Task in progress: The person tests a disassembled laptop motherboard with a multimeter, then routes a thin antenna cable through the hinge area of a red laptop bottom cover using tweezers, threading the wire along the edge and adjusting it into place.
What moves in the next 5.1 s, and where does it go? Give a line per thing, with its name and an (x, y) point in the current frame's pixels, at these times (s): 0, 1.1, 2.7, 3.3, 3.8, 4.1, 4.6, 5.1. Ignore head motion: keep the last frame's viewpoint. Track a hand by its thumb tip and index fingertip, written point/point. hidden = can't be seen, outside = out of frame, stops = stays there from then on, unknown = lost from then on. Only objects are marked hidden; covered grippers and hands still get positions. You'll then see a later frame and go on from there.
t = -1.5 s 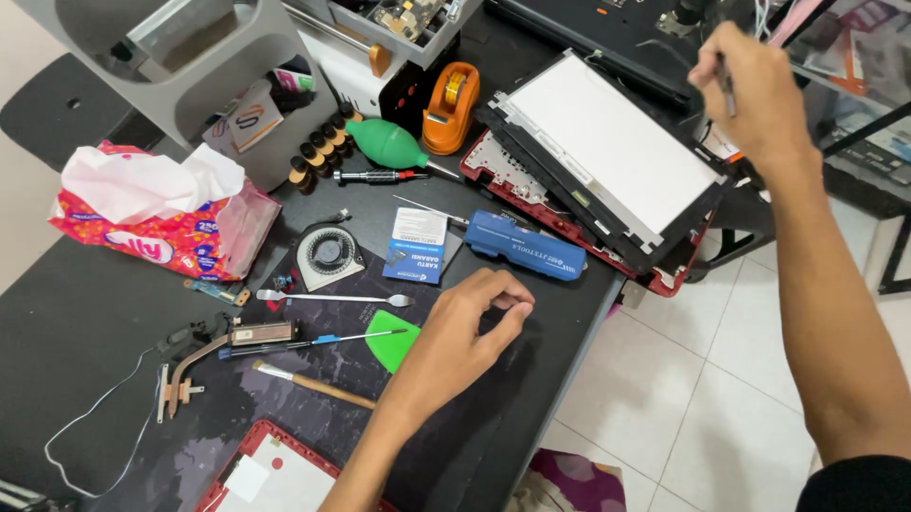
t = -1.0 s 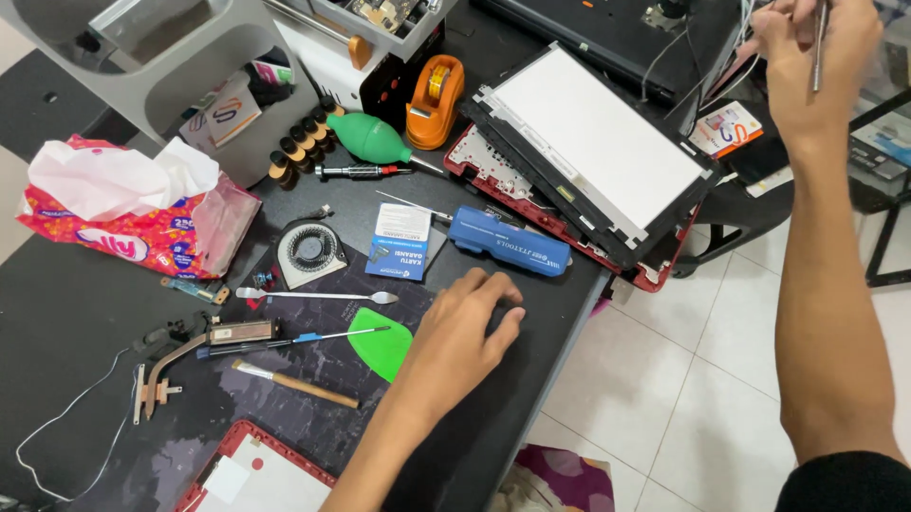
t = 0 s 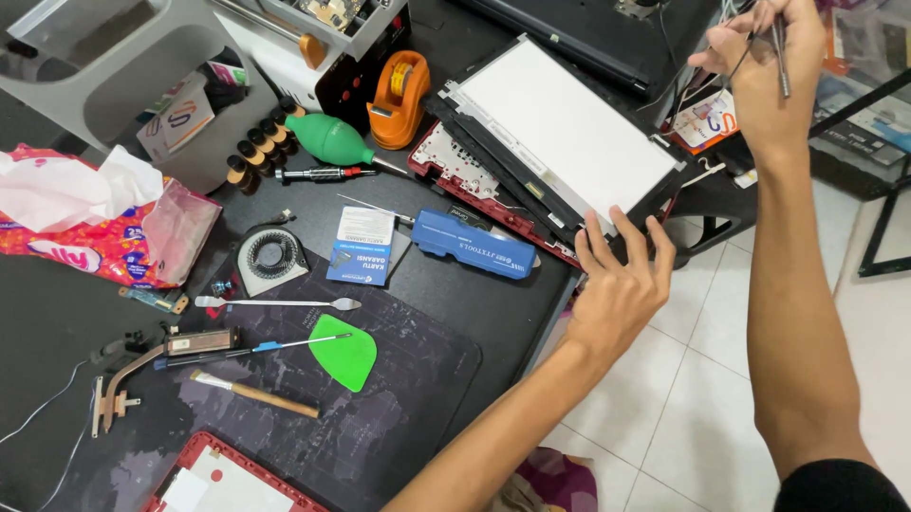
metal tweezers: (780, 48) (821, 91) hidden hidden hidden outside outside outside
thin grey display cable with connectors: (729, 71) (750, 144) hidden hidden (205, 316) outside outside outside
LCD panel stacked with black bezel and red laptop case: (557, 145) (550, 144) (565, 129) (546, 165) (385, 242) (385, 242) hidden hidden
left hand: (630, 261)/(645, 217) (613, 260)/(619, 229) (610, 228)/(620, 184) (589, 306)/(598, 265) outside outside outside outside
right hand: (725, 31)/(754, 34) (774, 81)/(806, 85) unknown

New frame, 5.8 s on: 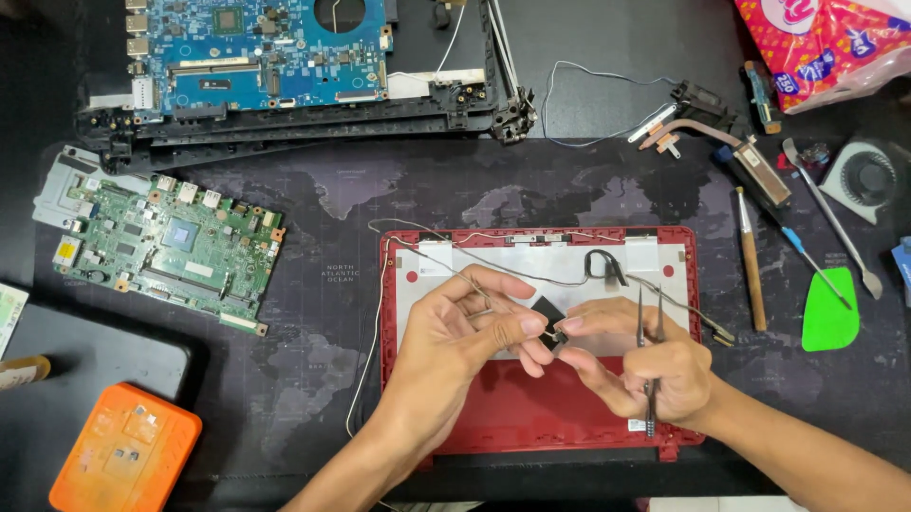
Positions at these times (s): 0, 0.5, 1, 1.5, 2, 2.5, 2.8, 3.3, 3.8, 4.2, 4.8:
metal tweezers: (651, 363) (806, 318) (703, 274) (628, 242) (572, 217) (578, 191) (605, 187) (622, 174) (624, 169) (621, 166) (597, 202)
thin grey display cable with connectors: (548, 282) (573, 286) (547, 199) (566, 278) (482, 384) (471, 360) (480, 342) (497, 343) (481, 356) (469, 347) (464, 348)
left hand: (531, 319)/(529, 295) (565, 369)/(529, 340) (596, 413)/(564, 375) (615, 506)/(659, 475) (469, 324)/(451, 297) (501, 244)/(493, 245) (504, 244)/(497, 247) (505, 237)/(501, 249) (520, 244)/(507, 250) (514, 244)/(505, 239) (501, 228)/(503, 228)
right hand: (574, 360)/(634, 362) (689, 308)/(762, 323) (827, 97)/(803, 109) (837, 56)/(771, 95) (522, 230)/(560, 222) (532, 206)/(553, 198) (599, 160)/(564, 157) (579, 187)/(552, 188) (586, 180)/(573, 178) (586, 178)/(572, 176) (561, 203)/(551, 197)

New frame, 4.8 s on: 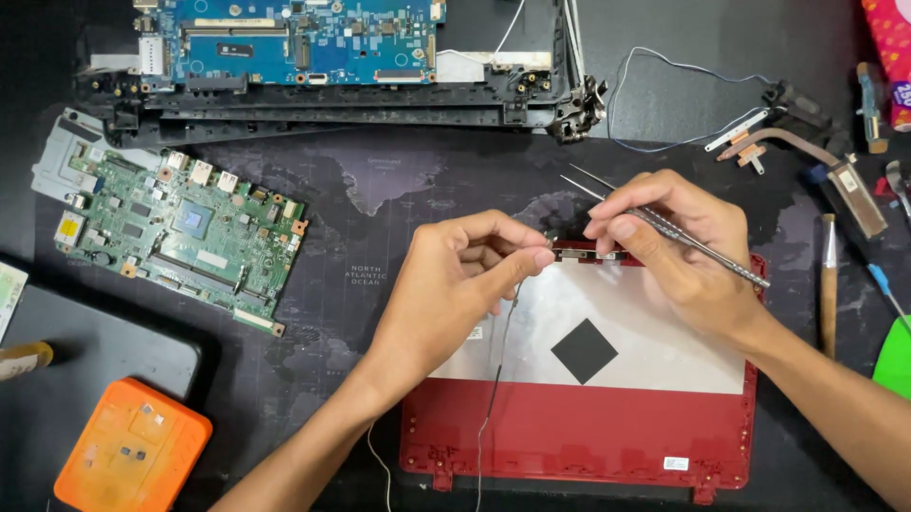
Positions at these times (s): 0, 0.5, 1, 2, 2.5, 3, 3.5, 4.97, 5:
metal tweezers: (666, 228) (662, 228) (639, 247) (644, 242) (640, 252) stops
thin grey display cable with connectors: (491, 398) (518, 406) (530, 415) (516, 413) (515, 415) (517, 414) (533, 416) (524, 410) (524, 410)
left hand: (543, 257)/(545, 253) (549, 255)/(556, 253) (563, 269)/(564, 267) (561, 270)/(564, 276) (562, 273)/(562, 285) (562, 281)/(561, 286) (560, 276)/(565, 267) stops
right hand: (618, 224)/(606, 214) (603, 230)/(592, 217) (584, 256)/(578, 239) (593, 260)/(589, 241) (578, 267)/(581, 239) (580, 263)/(576, 240) (583, 258)/(580, 235) (588, 261)/(588, 240) (589, 260)/(589, 240)

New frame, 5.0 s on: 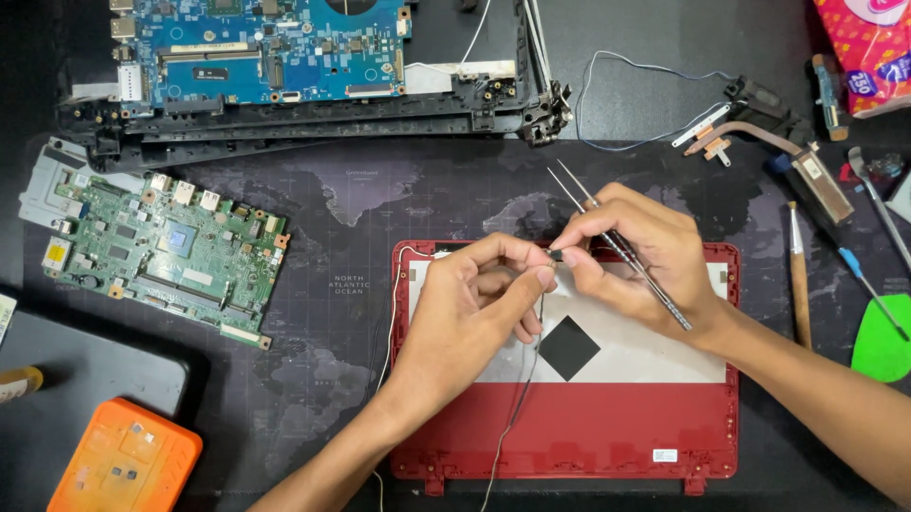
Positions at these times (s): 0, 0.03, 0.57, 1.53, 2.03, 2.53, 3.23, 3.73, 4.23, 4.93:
metal tweezers: (622, 247) (622, 247) (638, 233) (512, 407) (651, 376) (807, 329) (696, 270) (682, 269) (668, 281) (614, 318)
thin grey display cable with connectors: (515, 410) (515, 410) (504, 408) (508, 349) (510, 308) (530, 282) (514, 360) (499, 355) (503, 353) (496, 356)
left hand: (548, 277)/(550, 272) (548, 277)/(550, 272) (530, 261)/(534, 266) unknown
right hand: (571, 260)/(570, 240) (572, 259)/(571, 239) (585, 232)/(578, 220) (469, 436)/(508, 412) (614, 375)/(640, 348) (764, 321)/(813, 323) (631, 258)/(682, 273) (618, 263)/(665, 277) (610, 273)/(658, 283) (574, 329)/(608, 325)

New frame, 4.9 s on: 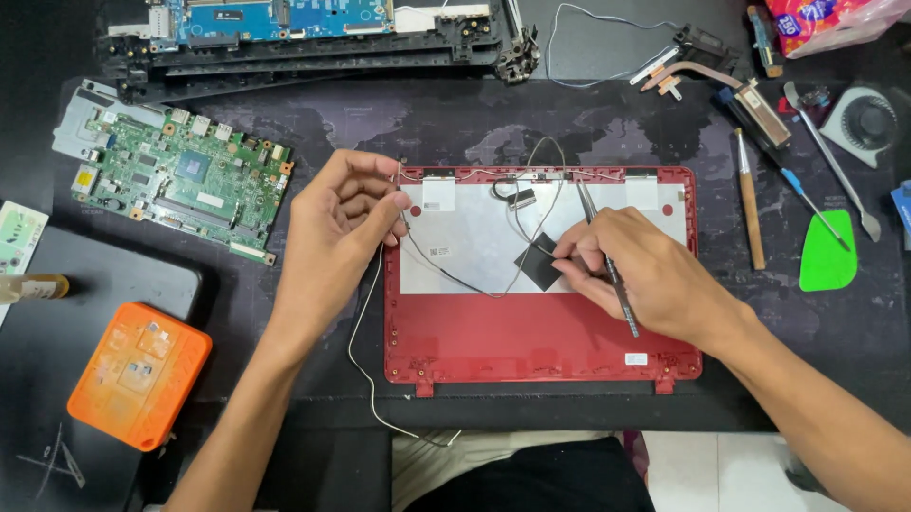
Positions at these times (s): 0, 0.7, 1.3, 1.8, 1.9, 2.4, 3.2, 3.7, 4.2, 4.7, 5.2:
metal tweezers: (606, 259) (682, 258) (650, 299) (849, 69) (828, 97) (681, 133) (545, 326) (609, 348) (631, 350) (711, 243) (684, 234)
thin grey display cable with connectors: (501, 293) (540, 275) (532, 238) (557, 208) (560, 234) (508, 281) (510, 315) (513, 330) (491, 338) (562, 342) (632, 317)
left hand: (403, 201)/(396, 173) (513, 274)/(527, 247) (447, 197)/(492, 190) (349, 224)/(386, 230) (408, 260)/(438, 269) (539, 426)/(555, 365) (499, 171)/(479, 198) (570, 232)/(578, 234) (567, 235)/(580, 235) (575, 235)/(575, 230) (578, 229)/(573, 228)
right hand: (569, 274)/(603, 262) (630, 279)/(669, 249) (621, 332)/(646, 303) (838, 142)/(813, 187) (779, 127)/(776, 160) (620, 160)/(666, 144) (541, 356)/(561, 337) (589, 332)/(617, 340) (574, 342)/(619, 344) (729, 246)/(717, 226) (663, 229)/(686, 204)

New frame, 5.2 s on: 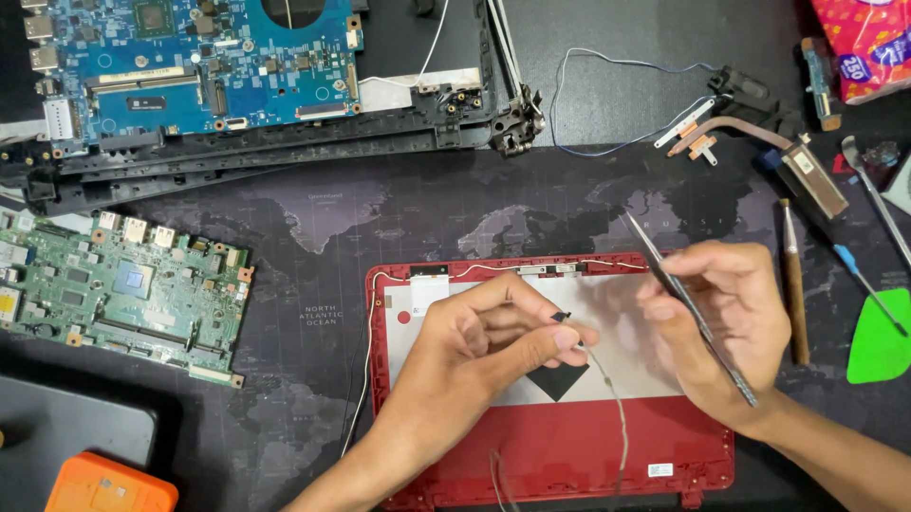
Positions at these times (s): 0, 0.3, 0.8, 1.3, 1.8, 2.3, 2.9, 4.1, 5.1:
metal tweezers: (692, 310) (716, 269) (623, 182) (598, 189) (591, 193) (611, 186) (587, 192) (554, 181) (540, 507)
thin grey display cable with connectors: (623, 455) (604, 453) (575, 434) (574, 432) (572, 426) (546, 427) (547, 428) hidden hidden
left hand: (555, 333)/(552, 329) (545, 322)/(543, 321) (533, 306)/(529, 306) (534, 303)/(530, 294) (516, 302)/(504, 290) (500, 288)/(505, 290) (503, 292)/(506, 294) (497, 377)/(507, 342) (470, 380)/(445, 346)
right hand: (665, 305)/(693, 268) (665, 278)/(657, 245) (605, 212)/(597, 181) (584, 216)/(574, 194) (578, 222)/(568, 205) (593, 217)/(584, 191) (571, 223)/(564, 203) (554, 209)/(541, 186) outside/(553, 486)

